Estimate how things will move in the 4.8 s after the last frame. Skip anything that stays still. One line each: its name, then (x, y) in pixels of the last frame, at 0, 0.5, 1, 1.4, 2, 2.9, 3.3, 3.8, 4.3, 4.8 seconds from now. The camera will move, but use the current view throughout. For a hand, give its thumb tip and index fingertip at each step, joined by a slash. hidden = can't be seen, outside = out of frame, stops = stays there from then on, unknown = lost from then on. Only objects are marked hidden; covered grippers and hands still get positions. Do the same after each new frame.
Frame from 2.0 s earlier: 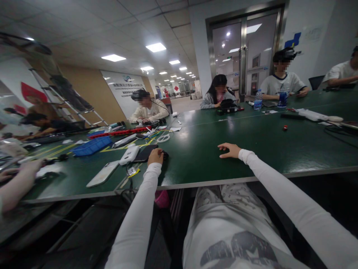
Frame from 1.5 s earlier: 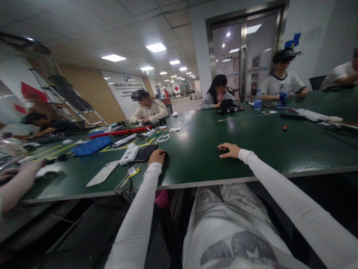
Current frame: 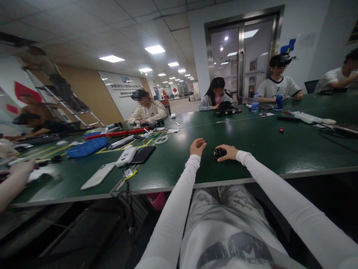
small black gadget: (220, 154) (219, 153) (199, 151) (168, 156) (168, 155) (168, 155) (167, 156) (165, 156) (183, 154) (220, 152)
left hand: (206, 145)/(203, 140) (215, 152)/(216, 145) (196, 151)/(198, 144) (165, 155)/(164, 148) (165, 153)/(163, 148) (167, 154)/(167, 152) (166, 154)/(166, 152) (164, 155)/(165, 153) (183, 153)/(184, 150) (217, 153)/(218, 148)

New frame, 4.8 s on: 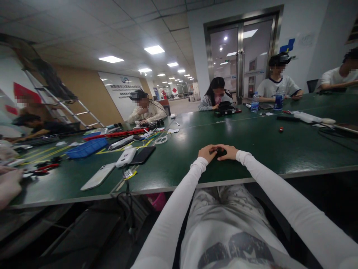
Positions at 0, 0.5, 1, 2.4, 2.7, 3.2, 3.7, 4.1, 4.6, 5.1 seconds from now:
small black gadget: (220, 152) (219, 153) (220, 153) (158, 157) (158, 157) (158, 158) (158, 158) (158, 158) (159, 158) (171, 156)
left hand: (217, 153)/(218, 148) (197, 142)/(195, 138) (215, 155)/(219, 149) (154, 156)/(152, 154) (155, 157)/(154, 154) (155, 156)/(154, 155) (156, 157)/(155, 155) (157, 157)/(156, 155) (156, 157)/(157, 154) (168, 158)/(170, 153)

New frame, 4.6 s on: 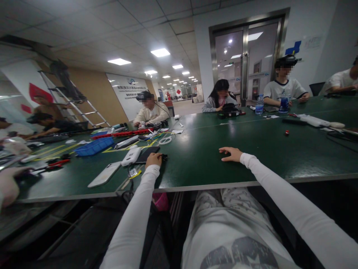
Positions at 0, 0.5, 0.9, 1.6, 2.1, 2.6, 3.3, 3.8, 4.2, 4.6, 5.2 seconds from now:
small black gadget: (163, 157) (175, 156) (199, 154) (223, 154) (223, 154) (223, 155) (191, 152) (166, 157) stops
left hand: (161, 156)/(162, 154) (173, 158)/(174, 153) (197, 156)/(200, 151) (218, 156)/(219, 150) (218, 153)/(219, 148) (212, 148)/(212, 143) (189, 154)/(192, 149) (162, 156)/(162, 152) (164, 156)/(162, 154) stops

